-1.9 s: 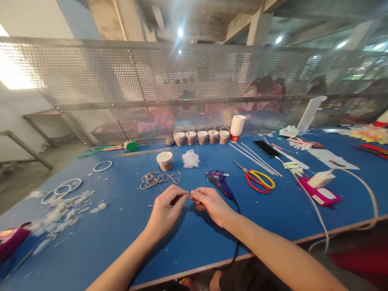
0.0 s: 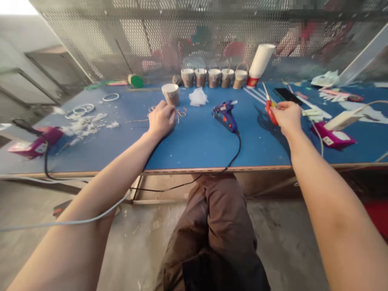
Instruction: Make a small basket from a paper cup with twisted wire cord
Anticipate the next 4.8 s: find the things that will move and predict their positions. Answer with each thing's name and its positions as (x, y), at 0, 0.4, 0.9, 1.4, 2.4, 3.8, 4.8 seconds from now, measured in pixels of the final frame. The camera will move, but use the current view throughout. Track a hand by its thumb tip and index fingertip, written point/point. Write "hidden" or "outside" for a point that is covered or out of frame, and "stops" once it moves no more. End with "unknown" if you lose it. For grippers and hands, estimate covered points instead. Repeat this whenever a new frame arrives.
red and yellow scissors: (270, 107) (254, 94) (206, 117) (213, 120) (208, 119) (192, 115) (124, 132)
twisted wire cord piece: (143, 120) (146, 126) (165, 97) (174, 98) (169, 116) (145, 127) (89, 160)
left hand: (173, 112)/(175, 113) (174, 111)/(177, 114) (171, 95)/(170, 101) (175, 102)/(177, 105) (188, 93)/(181, 101) (171, 99)/(164, 106) (111, 129)/(109, 132)
right hand: (265, 105)/(269, 104) (256, 87)/(242, 98) (197, 112)/(194, 125) (198, 115)/(197, 130) (192, 132)/(196, 124) (177, 130)/(181, 124) (113, 144)/(129, 141)

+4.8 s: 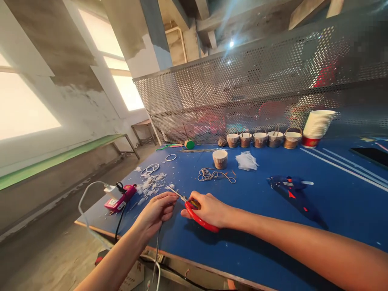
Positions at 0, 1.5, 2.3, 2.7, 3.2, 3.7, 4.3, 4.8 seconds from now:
red and yellow scissors: (193, 210) (176, 203) (169, 201) (171, 198) (227, 214) (205, 233) (202, 229) (195, 232)
twisted wire cord piece: (159, 231) (138, 228) (137, 230) (140, 227) (125, 249) (143, 258) (150, 254) (150, 260)
left hand: (179, 198)/(176, 198) (150, 193)/(148, 192) (149, 193)/(146, 194) (151, 189)/(146, 191) (140, 200)/(137, 201) (162, 207)/(160, 211) (169, 206)/(167, 210) (171, 209)/(168, 216)
right hand: (180, 218)/(190, 210) (160, 212)/(170, 201) (153, 216)/(165, 206) (151, 205)/(161, 199) (219, 223)/(222, 209) (182, 238)/(193, 235) (179, 232)/(192, 233) (181, 247)/(189, 231)

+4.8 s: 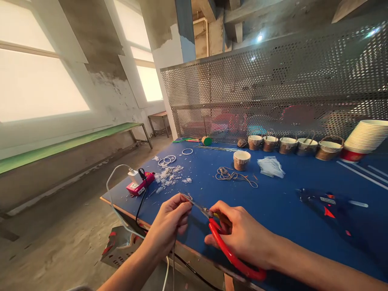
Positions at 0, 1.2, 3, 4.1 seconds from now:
red and yellow scissors: (218, 229) (210, 208) outside (360, 201)
twisted wire cord piece: (174, 247) (166, 237) (193, 197) (255, 218)
left hand: (196, 202)/(191, 208) (186, 198)/(179, 203) (203, 163)/(200, 163) (272, 189)/(270, 185)
right hand: (204, 241)/(212, 227) (194, 214)/(206, 209) outside (378, 198)/(358, 197)

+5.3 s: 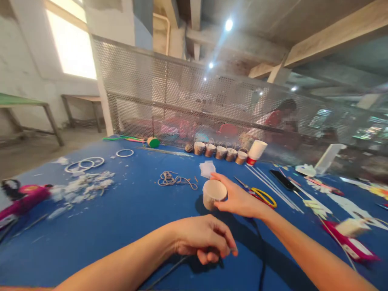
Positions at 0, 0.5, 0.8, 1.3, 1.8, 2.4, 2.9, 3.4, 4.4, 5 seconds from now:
blue hot glue gun: (239, 198) (239, 198) (237, 192) (251, 190) (247, 205) (245, 216) (242, 218) stops
wrapped paper cup: (214, 195) (219, 203) stops
twisted wire cord piece: (179, 264) (189, 219) (189, 217) (189, 218) (186, 226) (184, 198) (177, 197) (179, 197) (180, 197) (183, 202)
left hand: (226, 256)/(235, 252) (215, 187)/(212, 185) (210, 186)/(207, 184) (214, 191)/(209, 189) (213, 191)/(210, 196) (211, 194)/(212, 195) (210, 197)/(209, 197) (213, 197)/(211, 197) stops
right hand: (216, 203)/(208, 174) (275, 186)/(274, 180) (235, 198)/(233, 195) (247, 191)/(242, 201) (246, 211)/(244, 217) (244, 222)/(244, 229) stops

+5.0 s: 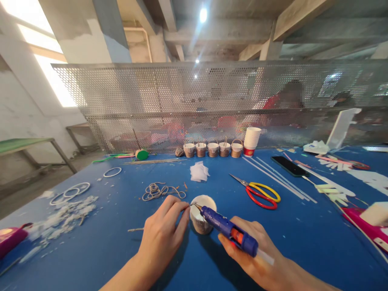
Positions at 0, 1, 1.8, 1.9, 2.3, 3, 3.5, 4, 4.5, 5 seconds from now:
blue hot glue gun: (229, 230) (228, 230) (233, 206) (233, 204) (237, 198) (233, 213) (232, 212) stops
wrapped paper cup: (202, 215) (202, 215) (202, 215) (202, 215) (202, 215) (202, 215) (202, 215) (202, 215) (203, 213) (208, 221)
twisted wire cord piece: (147, 227) (146, 227) (142, 224) (141, 224) (143, 222) (148, 191) (207, 192) (203, 173) (229, 173) (249, 178)
left hand: (187, 209)/(191, 210) (188, 210)/(191, 211) (184, 211)/(189, 211) (184, 209)/(188, 208) (185, 204)/(188, 205) (183, 201)/(183, 205) (201, 198)/(195, 205) (194, 207)/(200, 211) (197, 228)/(204, 193) (205, 245)/(202, 203)
right hand: (225, 235)/(227, 247) (223, 235)/(228, 246) (226, 212)/(238, 231) (228, 209)/(239, 228) (231, 203)/(243, 224) (243, 223)/(239, 213) (209, 203)/(204, 203) (210, 189)/(210, 192) (215, 196)/(216, 197) (216, 201)/(216, 207)

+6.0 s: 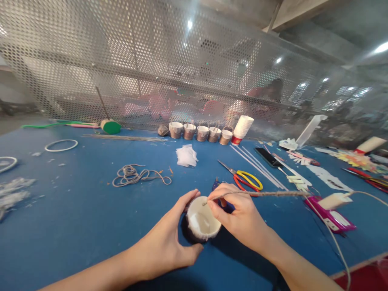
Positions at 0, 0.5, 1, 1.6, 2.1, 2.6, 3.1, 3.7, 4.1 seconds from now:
twisted wire cord piece: (255, 194) (240, 185) (233, 185) (226, 204) (211, 197) (211, 191) (212, 191) (213, 186) (208, 182)
left hand: (197, 246)/(197, 192) (202, 240)/(200, 190) (204, 239)/(201, 194) (206, 239)/(202, 196) (204, 240)/(202, 195) (203, 240)/(203, 193) (204, 240)/(203, 194) (204, 236)/(201, 194) (198, 226)/(200, 193)
right hand: (212, 201)/(210, 209) (210, 199)/(209, 206) (209, 200)/(208, 209) (209, 199)/(205, 208) (206, 198)/(201, 205) (205, 196)/(201, 203) (203, 197)/(202, 204) (202, 198)/(202, 202) (203, 197)/(202, 200)

